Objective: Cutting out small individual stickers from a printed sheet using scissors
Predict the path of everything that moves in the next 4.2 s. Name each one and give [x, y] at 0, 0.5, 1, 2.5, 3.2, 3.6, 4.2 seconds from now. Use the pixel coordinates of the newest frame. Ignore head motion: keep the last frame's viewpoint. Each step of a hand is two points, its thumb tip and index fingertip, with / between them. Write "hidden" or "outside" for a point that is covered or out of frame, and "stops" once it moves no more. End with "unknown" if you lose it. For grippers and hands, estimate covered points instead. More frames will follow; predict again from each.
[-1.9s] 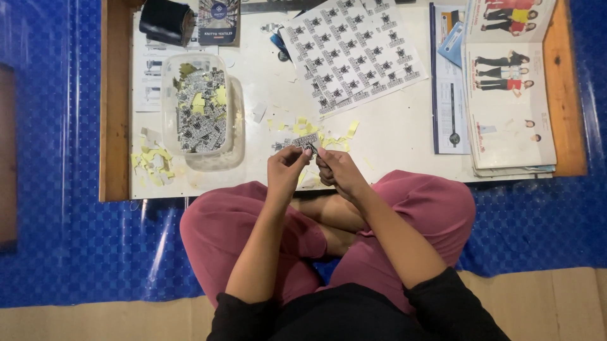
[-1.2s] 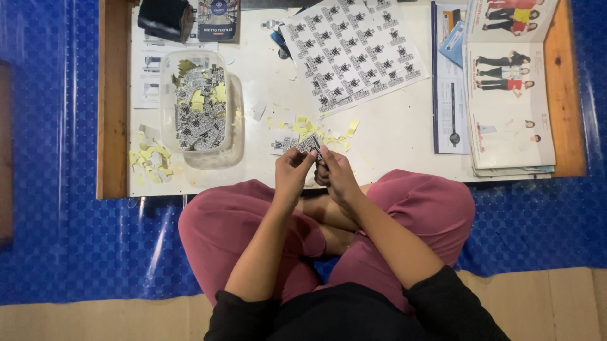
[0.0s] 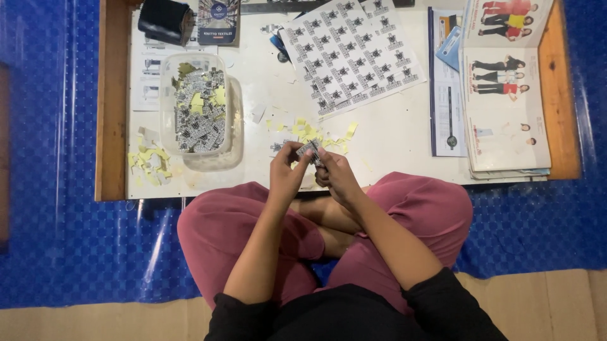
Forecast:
small black thread snips: [319, 157] [320, 158] [321, 159] [317, 155] [317, 154] [319, 153] [337, 146]
right hand: [322, 146]/[324, 167] [329, 149]/[317, 168] [324, 152]/[322, 168] [325, 151]/[317, 165] [325, 153]/[313, 163] [323, 156]/[319, 164] [327, 151]/[326, 154]

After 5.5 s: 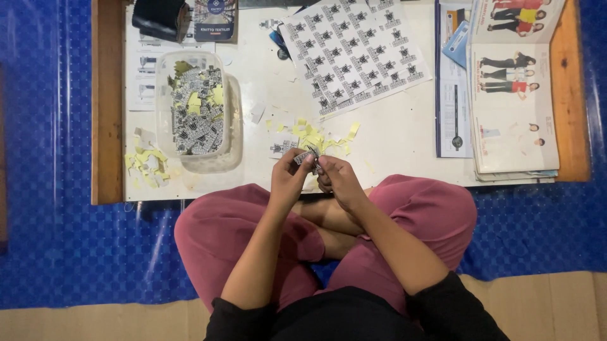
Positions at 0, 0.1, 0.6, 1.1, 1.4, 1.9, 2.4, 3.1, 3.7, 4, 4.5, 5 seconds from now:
small black thread snips: [318, 160] [318, 160] [319, 160] [321, 158] [321, 159] [317, 158] [317, 158] [317, 157] [319, 155] [324, 146] [334, 151] [319, 159]
small black-and-white printed sticker: [308, 161] [308, 163] [310, 165] [313, 164] [313, 163] [310, 164] [310, 163] [311, 165] [309, 164] [310, 166] [310, 156] [297, 152]
left hand: [312, 158]/[311, 160] [311, 157]/[311, 160] [311, 157]/[309, 163] [314, 158]/[312, 165] [313, 158]/[311, 163] [313, 157]/[311, 160] [313, 157]/[311, 161] [313, 160]/[311, 162] [312, 161]/[310, 163] [318, 166]/[314, 169] [290, 149]/[307, 156] [301, 156]/[298, 158]
right hand: [323, 156]/[319, 174] [322, 156]/[320, 173] [326, 155]/[316, 172] [328, 152]/[322, 171] [325, 152]/[323, 171] [322, 151]/[323, 170] [322, 151]/[324, 171] [323, 150]/[322, 172] [324, 150]/[324, 170] [328, 144]/[324, 161] [325, 152]/[325, 158] [326, 152]/[319, 172]

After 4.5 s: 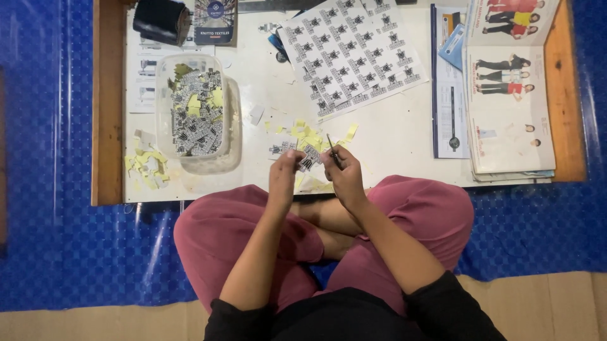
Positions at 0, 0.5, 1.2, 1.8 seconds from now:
small black thread snips: [334, 152] [319, 161] stops
small black-and-white printed sticker: [309, 158] [296, 154] [299, 156] [301, 156]
left hand: [289, 151]/[306, 158] [301, 158]/[298, 160] [305, 158]/[302, 161] [307, 159]/[303, 158]
right hand: [324, 154]/[324, 160] [325, 154]/[319, 174] [322, 153]/[320, 175] [323, 157]/[324, 175]

